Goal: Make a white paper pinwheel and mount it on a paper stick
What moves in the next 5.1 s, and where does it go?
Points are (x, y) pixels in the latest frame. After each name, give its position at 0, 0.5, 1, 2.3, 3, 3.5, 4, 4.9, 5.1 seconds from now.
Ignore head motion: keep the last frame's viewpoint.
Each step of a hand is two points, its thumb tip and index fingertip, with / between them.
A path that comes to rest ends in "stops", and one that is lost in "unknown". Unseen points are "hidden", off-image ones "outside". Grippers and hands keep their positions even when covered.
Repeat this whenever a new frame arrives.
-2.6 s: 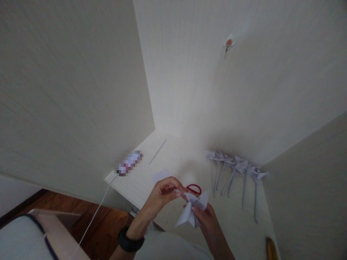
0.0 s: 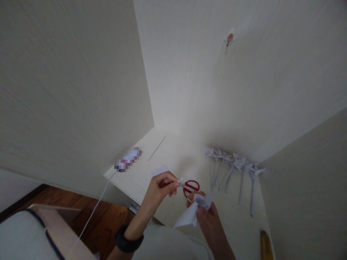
large white paper pinwheel head: (196, 207) (198, 207) (198, 209) (197, 208) (198, 210) (199, 211) (201, 208) (209, 203) (209, 203)
white rolled paper stick: (175, 184) (170, 190) (164, 199) (163, 203) (165, 203) (170, 206) (175, 207) (179, 205) (179, 206)
left hand: (182, 183)/(177, 186) (185, 186)/(179, 189) (191, 193)/(184, 196) (189, 192)/(186, 200) (191, 198)/(190, 204) (192, 199)/(194, 204) (193, 200)/(199, 204) (192, 202)/(195, 202) (192, 202)/(196, 201)
right hand: (198, 205)/(191, 203) (202, 207)/(194, 202) (201, 208)/(194, 202) (201, 207)/(194, 201) (202, 209)/(196, 205) (203, 209)/(198, 204) (202, 210)/(198, 201) (205, 194)/(199, 191) (206, 195)/(201, 193)

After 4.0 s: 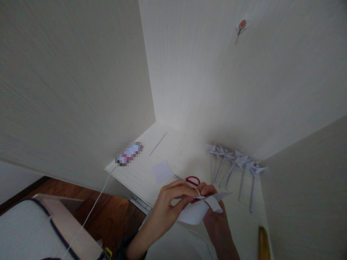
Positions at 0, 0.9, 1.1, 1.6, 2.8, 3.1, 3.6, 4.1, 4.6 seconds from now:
large white paper pinwheel head: (204, 205) (211, 200) (211, 200) (212, 200) (219, 199) (233, 192) (227, 184) (217, 179) (215, 179)
white rolled paper stick: (178, 203) (182, 201) (182, 201) (183, 202) (188, 203) (200, 199) (196, 194) (190, 194) (189, 194)
left hand: (196, 197)/(202, 201) (194, 199)/(198, 198) (195, 198)/(198, 198) (196, 199)/(198, 200) (197, 201)/(199, 201) (192, 202)/(195, 203) (188, 199)/(191, 201) (183, 199)/(185, 200) (184, 200)/(184, 202)
right hand: (205, 207)/(201, 197) (207, 191)/(202, 187) (209, 192)/(203, 190) (210, 195)/(206, 193) (219, 199)/(215, 193) (232, 193)/(229, 187) (221, 184)/(223, 182) (212, 179)/(212, 177) (211, 181)/(210, 179)

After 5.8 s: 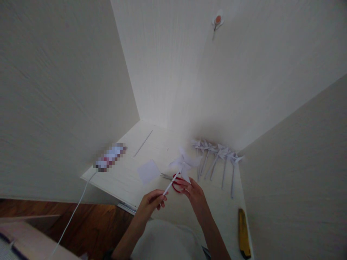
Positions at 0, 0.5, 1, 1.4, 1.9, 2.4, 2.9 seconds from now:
large white paper pinwheel head: (184, 164) (185, 165) (202, 160) (204, 157) (176, 146) (177, 144) (189, 144)
white rolled paper stick: (169, 187) (172, 191) (178, 188) (180, 189) (173, 182) (173, 180) (176, 179)
left hand: (166, 195)/(168, 196) (170, 199)/(170, 202) (169, 200)/(169, 203) (172, 204)/(171, 206) (174, 204)/(172, 205) (172, 202)/(170, 203) (174, 204)/(166, 205)
right hand: (187, 183)/(183, 178) (172, 189)/(172, 191) (180, 183)/(183, 186) (183, 181)/(184, 183) (171, 192)/(170, 192) (170, 193)/(168, 193) (171, 192)/(168, 190)

